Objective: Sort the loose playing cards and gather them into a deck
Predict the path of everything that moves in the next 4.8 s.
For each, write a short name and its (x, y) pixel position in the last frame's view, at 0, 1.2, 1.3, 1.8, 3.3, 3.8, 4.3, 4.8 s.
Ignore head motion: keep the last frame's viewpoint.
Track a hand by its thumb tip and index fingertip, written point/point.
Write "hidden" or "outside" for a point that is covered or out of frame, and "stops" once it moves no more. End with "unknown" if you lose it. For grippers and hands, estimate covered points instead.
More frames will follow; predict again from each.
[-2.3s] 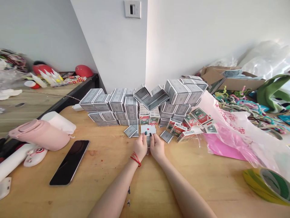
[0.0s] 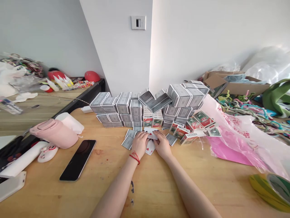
folded grey-backed playing card: (128, 142) (123, 147) (123, 147) (137, 139) (144, 138) (147, 140) (148, 137) (144, 135)
grey-backed red-pip playing card: (151, 134) (159, 130) (159, 131) (156, 132) (153, 138) (153, 139) (156, 138) (153, 136)
left hand: (149, 138)/(151, 135) (136, 141)/(130, 131) (134, 142)/(130, 131) (147, 143)/(150, 135) (145, 140)/(145, 131) (145, 144)/(149, 134) (150, 143)/(148, 130) (146, 135)/(143, 131)
right hand: (156, 140)/(152, 132) (165, 132)/(165, 133) (164, 133)/(165, 133) (162, 134)/(163, 134) (159, 136)/(158, 134) (157, 137)/(155, 135) (159, 137)/(157, 133) (164, 138)/(164, 131)

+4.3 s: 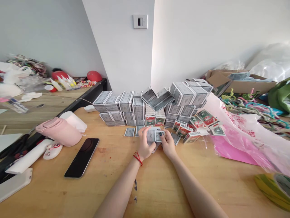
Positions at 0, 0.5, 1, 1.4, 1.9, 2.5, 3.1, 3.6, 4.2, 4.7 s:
folded grey-backed playing card: (151, 136) (147, 134) (147, 132) (145, 131) (143, 131) (143, 131) (145, 133) (144, 134) (142, 135) (145, 137)
grey-backed red-pip playing card: (159, 136) (156, 134) (156, 133) (155, 132) (153, 131) (153, 132) (153, 134) (152, 135) (151, 138) (152, 141)
folded grey-backed playing card: (175, 139) (175, 139) (167, 139) (167, 135) (164, 136) (162, 136) (162, 137) (161, 138) (159, 140) (157, 142)
left hand: (153, 142)/(151, 128) (148, 134)/(146, 130) (150, 134)/(146, 129) (149, 133)/(144, 128) (147, 132)/(143, 128) (147, 132)/(142, 127) (146, 132)/(145, 127) (145, 132)/(144, 127) (146, 133)/(143, 132) (149, 136)/(148, 133)
right hand: (161, 135)/(160, 132) (167, 137)/(166, 130) (165, 139)/(170, 136) (164, 136)/(171, 130) (160, 138)/(165, 129) (158, 140)/(162, 130) (158, 141)/(161, 131) (157, 143)/(159, 131) (156, 145)/(157, 133) (153, 147)/(155, 133)

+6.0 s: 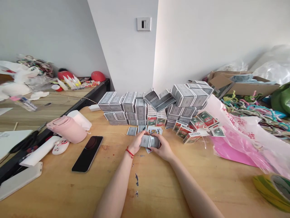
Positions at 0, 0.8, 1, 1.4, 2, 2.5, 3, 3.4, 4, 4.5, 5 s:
folded grey-backed playing card: (145, 141) (145, 137) (146, 140) (145, 140) (144, 142) (146, 138) (142, 135) (140, 135) (141, 136) (141, 137) (143, 138)
grey-backed red-pip playing card: (151, 142) (152, 139) (152, 140) (152, 140) (151, 141) (153, 139) (150, 134) (147, 130) (146, 129) (146, 130) (148, 131)
folded grey-backed playing card: (155, 142) (157, 139) (156, 140) (157, 140) (155, 142) (157, 140) (153, 131) (149, 127) hidden hidden hidden
hearts playing card: (149, 150) (149, 150) (149, 150) (149, 150) (149, 150) (149, 150) (152, 149) (153, 150) (164, 137) (158, 139) (158, 140)
left hand: (145, 131)/(149, 134) (150, 137)/(150, 135) (148, 135)/(149, 135) (141, 130)/(150, 135) (143, 130)/(149, 135) (153, 142)/(153, 138) (146, 134)/(144, 130) (142, 132)/(141, 127) (140, 132)/(141, 128) stops
right hand: (151, 148)/(152, 136) (154, 145)/(157, 133) (154, 146)/(156, 134) (153, 147)/(155, 136) (153, 147)/(153, 136) (153, 146)/(157, 133) (155, 146)/(157, 138) (153, 155)/(156, 140) (166, 137)/(164, 138) (158, 144)/(157, 135) (157, 145)/(157, 134)

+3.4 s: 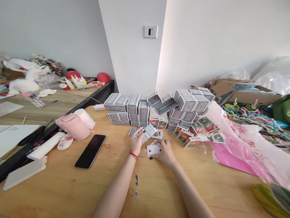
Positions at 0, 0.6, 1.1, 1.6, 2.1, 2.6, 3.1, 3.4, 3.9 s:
hearts playing card: (154, 151) (165, 138) (159, 141) (160, 142) stops
right hand: (153, 156)/(157, 142) (167, 139)/(165, 140) (159, 145)/(158, 137) stops

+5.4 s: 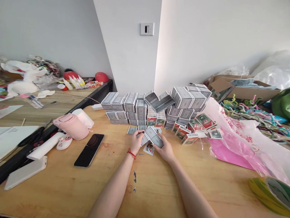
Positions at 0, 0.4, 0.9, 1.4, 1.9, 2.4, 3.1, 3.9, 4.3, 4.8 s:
folded grey-backed playing card: (144, 139) (143, 137) (144, 138) (146, 138) (150, 145) (150, 144) (161, 157) (150, 147) (145, 141) (144, 140)
grey-backed red-pip playing card: (150, 133) (151, 132) (151, 132) (153, 134) (156, 137) (158, 135) (158, 143) (155, 136) (147, 130) (146, 129)
hearts playing card: (157, 140) (157, 140) (157, 140) (159, 141) (162, 143) (163, 142) hidden hidden hidden hidden
folded grey-backed playing card: (132, 130) (132, 130) (132, 130) (132, 130) (132, 130) (133, 130) (156, 133) (163, 130) (162, 131) (160, 132)
left hand: (143, 134)/(144, 132) (145, 134)/(145, 131) (148, 136)/(147, 133) (150, 138)/(149, 135) (143, 134)/(145, 133) (134, 134)/(130, 126) (152, 142)/(156, 137) (149, 136)/(147, 141) (143, 132)/(142, 136) (142, 132)/(142, 136)
right hand: (154, 145)/(157, 134) (154, 145)/(158, 134) (154, 145)/(159, 137) (154, 145)/(161, 138) (164, 137)/(164, 136) (165, 137)/(165, 134) (162, 140)/(160, 136) (167, 135)/(167, 137) (166, 136)/(166, 138) (164, 136)/(164, 139)

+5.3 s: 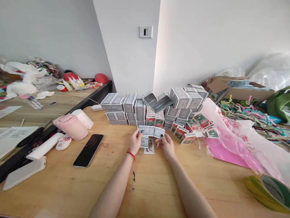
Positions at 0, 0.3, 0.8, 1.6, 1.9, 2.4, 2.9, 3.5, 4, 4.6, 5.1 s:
folded grey-backed playing card: (145, 142) (145, 143) (143, 144) (143, 145) (143, 145) (145, 147) (147, 147) (149, 148) (149, 149) (149, 150) (148, 152)
grey-backed red-pip playing card: (146, 131) (148, 131) (148, 134) (149, 135) (150, 136) (151, 136) (151, 136) (152, 137) (152, 137) (151, 137) (150, 139)
folded grey-backed playing card: (159, 133) (160, 135) (160, 138) (160, 140) stops
left hand: (143, 133)/(143, 129) (143, 134)/(142, 126) (143, 134)/(142, 127) (144, 135)/(144, 128) (144, 136)/(144, 128) (146, 136)/(146, 128) (146, 136)/(146, 129) (148, 137)/(147, 130) (148, 138)/(148, 131) (152, 140)/(149, 129) (151, 140)/(150, 133)
right hand: (162, 136)/(161, 134) (161, 137)/(164, 130) (158, 140)/(159, 133) (159, 141)/(159, 136) (159, 141)/(158, 136) (158, 141)/(158, 136) (159, 139)/(159, 135) (160, 139)/(159, 135) (159, 139)/(159, 136) (158, 139)/(159, 134) (157, 140)/(158, 137)

